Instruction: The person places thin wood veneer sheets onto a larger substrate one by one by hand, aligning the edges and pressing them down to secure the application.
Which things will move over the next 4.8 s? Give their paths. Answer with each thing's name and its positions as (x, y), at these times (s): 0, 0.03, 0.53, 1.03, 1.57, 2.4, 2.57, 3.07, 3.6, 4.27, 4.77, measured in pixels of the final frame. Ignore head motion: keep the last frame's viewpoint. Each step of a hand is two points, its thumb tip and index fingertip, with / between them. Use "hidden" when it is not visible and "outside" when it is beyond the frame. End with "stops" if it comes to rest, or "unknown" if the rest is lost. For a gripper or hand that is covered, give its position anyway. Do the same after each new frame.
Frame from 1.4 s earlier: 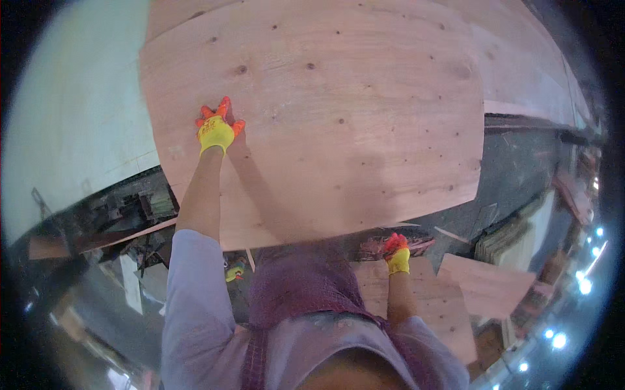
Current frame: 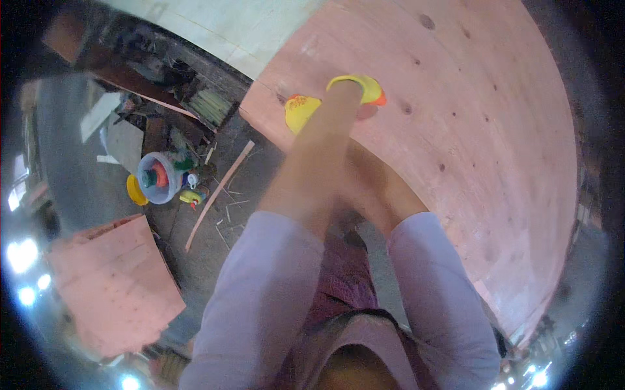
long narrow veneer strip: hidden hidden (365, 199) (365, 199) (365, 199) (365, 199) (365, 199) (372, 205) (374, 205) (380, 234) (390, 236)
metal cutter with red attachment: hidden hidden hidden hidden hidden (491, 276) (485, 251) (451, 231) (440, 219) (449, 237) (427, 230)
left hand: (374, 104)/(361, 102) (374, 105)/(361, 103) (338, 123)/(345, 87) (394, 223)/(410, 213) (375, 216)/(398, 200) (385, 213)/(402, 204) (397, 211)/(408, 202) (421, 251)/(434, 238) (425, 240)/(425, 235) (411, 265)/(410, 263) (410, 280)/(409, 278)
right hand: (292, 116)/(295, 113) (298, 121)/(300, 118) (405, 219)/(406, 219) (425, 234)/(426, 230) (451, 262)/(453, 260) (489, 274)/(486, 271) (487, 252)/(483, 245) (448, 233)/(448, 229) (439, 221)/(436, 222) (443, 236)/(442, 233) (417, 236)/(416, 235)

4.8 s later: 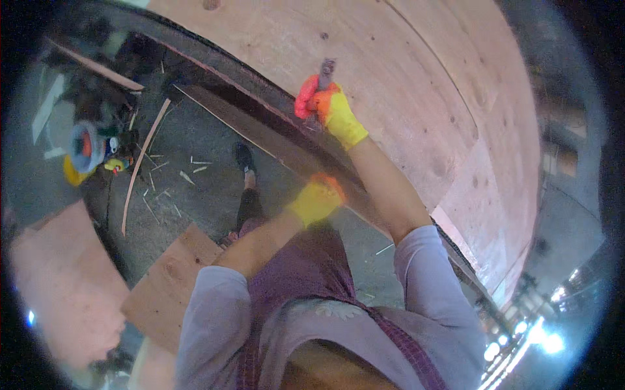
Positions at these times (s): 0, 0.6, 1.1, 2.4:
long narrow veneer strip: (312, 168) (301, 157) (197, 87) (95, 16)
metal cutter with red attachment: (318, 93) (344, 287) (387, 173) (337, 180)
left hand: (334, 201)/(334, 200) (282, 163)/(288, 160) (126, 97)/(130, 84) (204, 26)/(211, 32)
right hand: (307, 103)/(305, 101) (339, 291)/(335, 269) (400, 163)/(397, 154) (339, 171)/(340, 167)

